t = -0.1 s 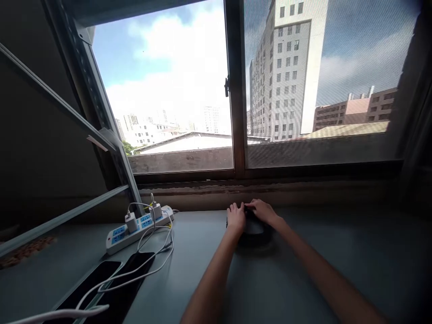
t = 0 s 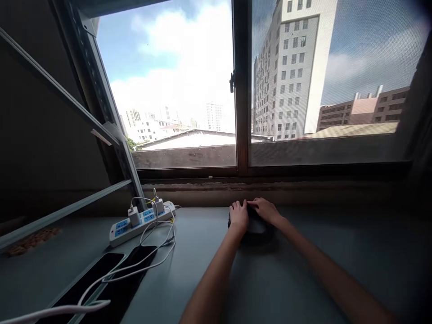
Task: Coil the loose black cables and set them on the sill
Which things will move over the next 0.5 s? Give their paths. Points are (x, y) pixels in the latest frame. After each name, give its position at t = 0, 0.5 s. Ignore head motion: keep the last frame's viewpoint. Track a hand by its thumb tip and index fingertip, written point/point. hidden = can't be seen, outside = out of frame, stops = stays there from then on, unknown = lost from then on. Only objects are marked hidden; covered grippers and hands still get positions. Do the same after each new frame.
left hand: (247, 210)/(245, 200) (229, 197)/(227, 201)
right hand: (252, 205)/(246, 204) (260, 196)/(256, 196)

